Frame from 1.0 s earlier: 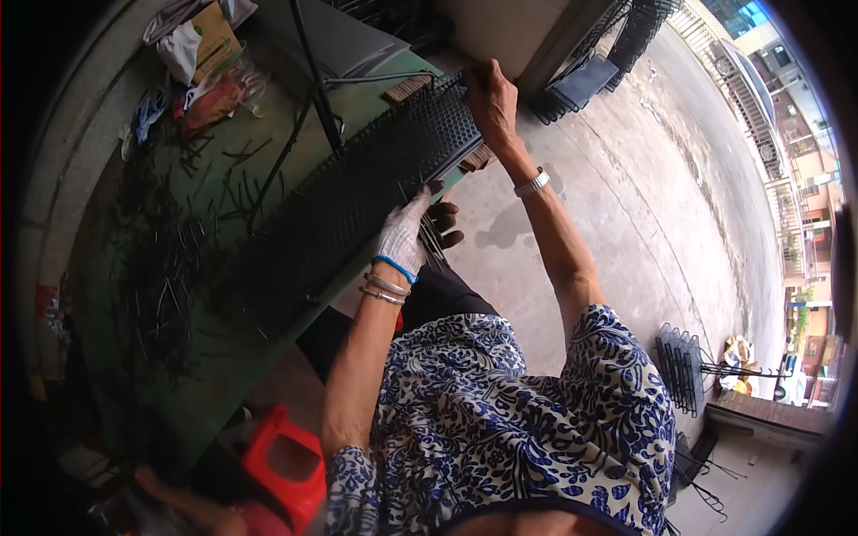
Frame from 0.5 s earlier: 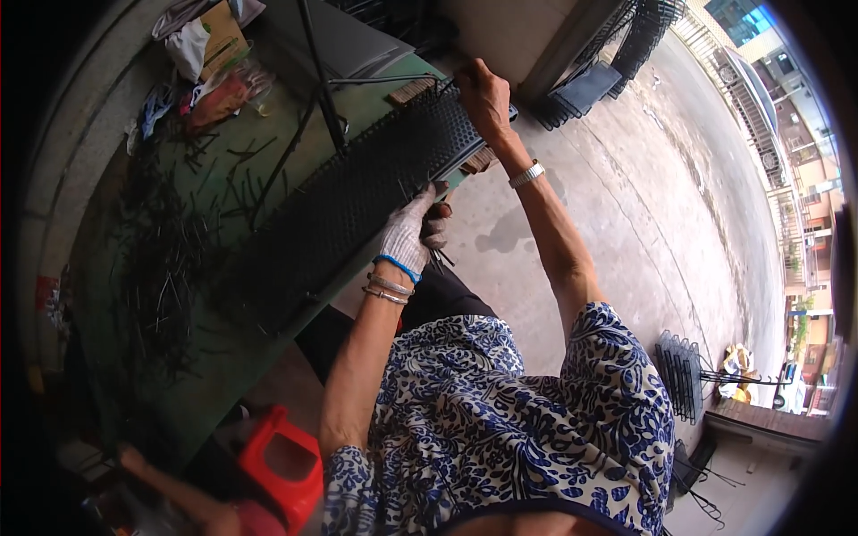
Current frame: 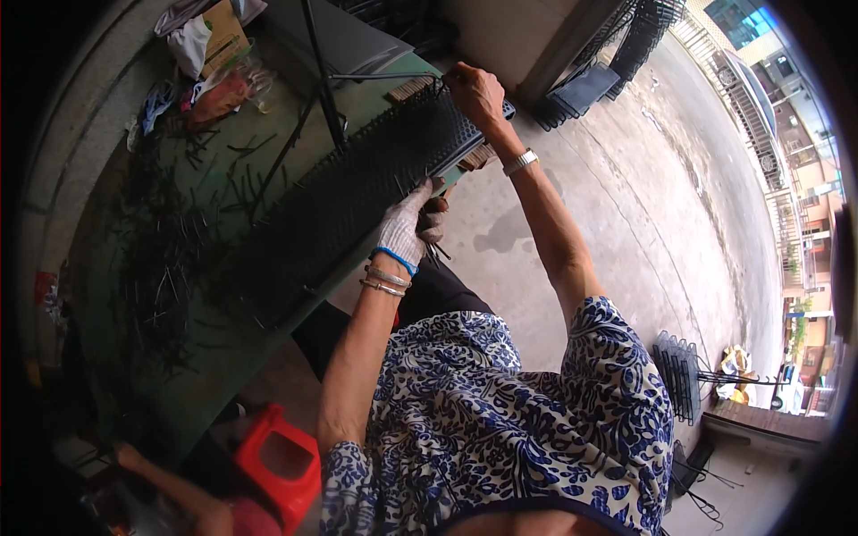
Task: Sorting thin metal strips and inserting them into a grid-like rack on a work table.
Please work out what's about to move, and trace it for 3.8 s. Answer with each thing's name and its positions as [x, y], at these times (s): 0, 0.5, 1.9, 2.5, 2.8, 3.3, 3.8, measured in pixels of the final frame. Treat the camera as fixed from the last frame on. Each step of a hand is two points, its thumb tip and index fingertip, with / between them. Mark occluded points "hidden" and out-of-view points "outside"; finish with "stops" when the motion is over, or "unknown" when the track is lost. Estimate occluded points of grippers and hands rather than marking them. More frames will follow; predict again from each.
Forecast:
thin metal strip: hidden hidden [419, 167] [418, 167] [417, 167] [426, 173] [464, 83]
right hand: [446, 78]/[449, 75] [440, 112]/[447, 108] [452, 76]/[454, 75] [449, 84]/[449, 79] [438, 95]/[443, 87] [431, 156]/[427, 156] [472, 77]/[473, 74]

